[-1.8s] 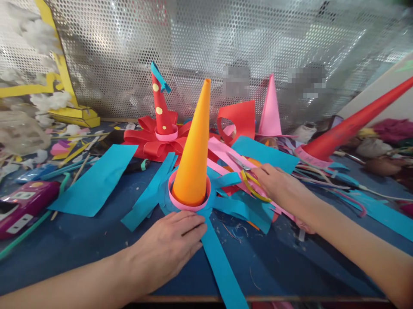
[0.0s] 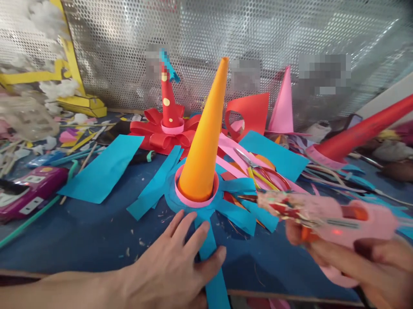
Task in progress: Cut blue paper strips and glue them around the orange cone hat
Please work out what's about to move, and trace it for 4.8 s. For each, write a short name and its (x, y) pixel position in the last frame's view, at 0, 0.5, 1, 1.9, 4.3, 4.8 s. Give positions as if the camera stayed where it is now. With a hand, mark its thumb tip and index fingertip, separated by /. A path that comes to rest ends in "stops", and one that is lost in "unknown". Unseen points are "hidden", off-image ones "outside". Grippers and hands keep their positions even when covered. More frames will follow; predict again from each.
pink hot glue gun: (332, 221) (293, 227) (281, 235) (272, 234) hidden (297, 224)
blue paper strip: (214, 270) (216, 264) (163, 177) (160, 178) (221, 264) (218, 264)
left hand: (211, 294)/(226, 251) (196, 234)/(207, 234) (188, 193)/(186, 202) (187, 191)/(189, 203) (205, 236)/(210, 238) (193, 227)/(198, 234)
right hand: (293, 234)/(282, 232) (276, 235)/(260, 215) (264, 252)/(256, 244) (254, 253)/(245, 230) unknown

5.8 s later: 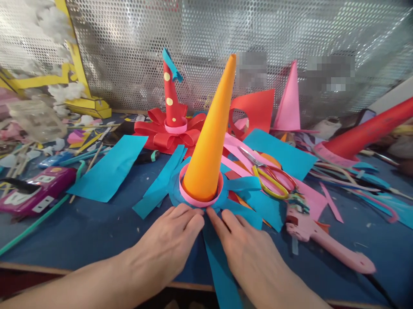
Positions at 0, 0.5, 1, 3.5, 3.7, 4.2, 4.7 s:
orange cone hat: (207, 153) (206, 157) (205, 154) (194, 130) (194, 128) (197, 129) (199, 129)
pink hot glue gun: (307, 227) (307, 227) (307, 227) hidden (267, 181) stops
blue paper strip: (218, 262) (220, 267) hidden (188, 170) (186, 171) (187, 165) (190, 167)
left hand: (193, 228)/(204, 230) (185, 220)/(195, 223) (198, 219)/(212, 208) (192, 167)/(183, 176) (187, 165)/(180, 175) (186, 163)/(178, 171) (182, 164)/(179, 173)

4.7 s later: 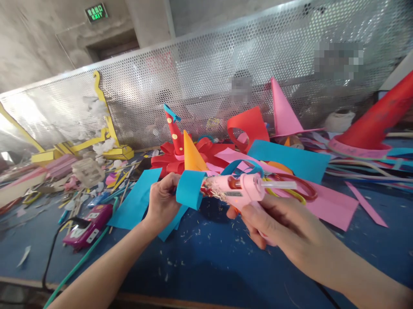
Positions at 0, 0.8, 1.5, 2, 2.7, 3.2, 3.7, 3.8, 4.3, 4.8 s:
orange cone hat: (193, 158) (190, 159) (189, 158) (189, 158) (189, 159) (189, 156) (183, 150) (183, 150) (181, 158) (182, 158)
pink hot glue gun: (236, 189) (245, 190) (259, 191) (240, 189) (257, 193) hidden hidden hidden (334, 227) (334, 227)
blue paper strip: (190, 189) (189, 190) (190, 190) (190, 192) (191, 192) (189, 176) (191, 168) (191, 167) (199, 159) (198, 160)
left hand: (184, 188)/(181, 195) (186, 187)/(180, 197) (185, 187)/(180, 196) (187, 187)/(180, 196) (189, 186)/(180, 195) (192, 184)/(184, 186) (196, 184)/(185, 178) (195, 182)/(184, 177) (191, 183)/(182, 176) (195, 184)/(182, 175)
right hand: (243, 207)/(241, 224) (254, 210)/(249, 227) (267, 214)/(259, 232) (247, 209)/(248, 230) (265, 215)/(260, 234) unknown

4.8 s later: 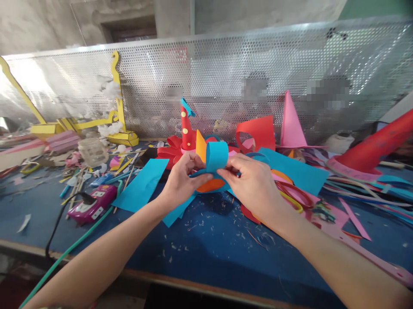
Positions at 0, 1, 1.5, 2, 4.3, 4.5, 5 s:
orange cone hat: (201, 151) (203, 151) (210, 169) (228, 197) (218, 190) (218, 186) (218, 186)
blue paper strip: (217, 155) (217, 157) (254, 234) (261, 292) (261, 226) stops
blue paper strip: hidden hidden hidden (183, 203) (177, 209) (174, 181) (155, 181)
blue paper strip: hidden hidden hidden hidden hidden (169, 187) (147, 190)
narrow blue paper strip: hidden hidden hidden hidden hidden (179, 198) (165, 196)
left hand: (210, 177)/(200, 167) (210, 175)/(200, 172) (229, 218)/(234, 222) (222, 281)/(236, 290) (198, 189)/(195, 185) (188, 178)/(185, 174) (178, 168)/(174, 169)
right hand: (219, 171)/(226, 176) (219, 176)/(214, 174) (284, 211)/(269, 198) (300, 258)/(282, 255) (212, 279)/(209, 255) (215, 277)/(211, 255) (228, 267)/(228, 278)

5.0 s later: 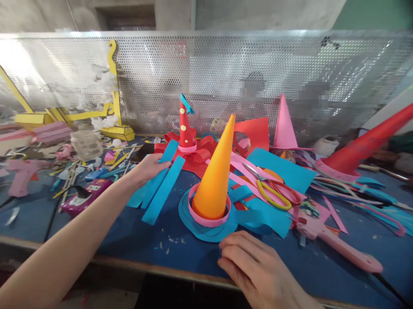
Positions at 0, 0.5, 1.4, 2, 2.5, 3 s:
blue paper strip: (155, 176) (140, 146) (160, 204) (207, 239) (254, 272) (260, 277)
blue paper strip: (147, 185) (128, 133) (164, 204) stops
narrow blue paper strip: (164, 191) (178, 204) stops
left hand: (178, 164)/(174, 165) (146, 135)/(138, 142) (170, 192)/(168, 188) (199, 224)/(189, 243) (226, 260)/(236, 251) (246, 277)/(238, 247)
right hand: (225, 257)/(224, 267) (241, 254)/(234, 255) (253, 262)/(240, 261) (250, 269)/(243, 248) (261, 267)/(245, 257) (265, 270)/(248, 259)

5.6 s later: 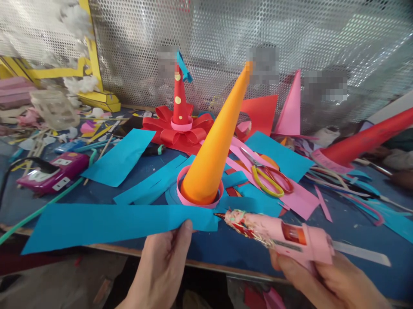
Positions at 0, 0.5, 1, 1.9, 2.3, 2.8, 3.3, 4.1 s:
orange cone hat: (210, 156) (210, 156) (210, 156) (204, 139) (206, 144) stops
pink hot glue gun: hidden hidden (292, 181) (279, 187) stops
blue paper strip: (123, 223) (126, 219) (197, 272) (164, 220) (215, 232) (222, 224) (221, 223) (218, 225)
left hand: (194, 221)/(198, 233) (191, 220)/(197, 228) (210, 243)/(218, 224) (182, 186)/(188, 176) (199, 227)/(208, 226) (205, 217)/(212, 217) (204, 217)/(207, 210) (202, 219)/(202, 217)

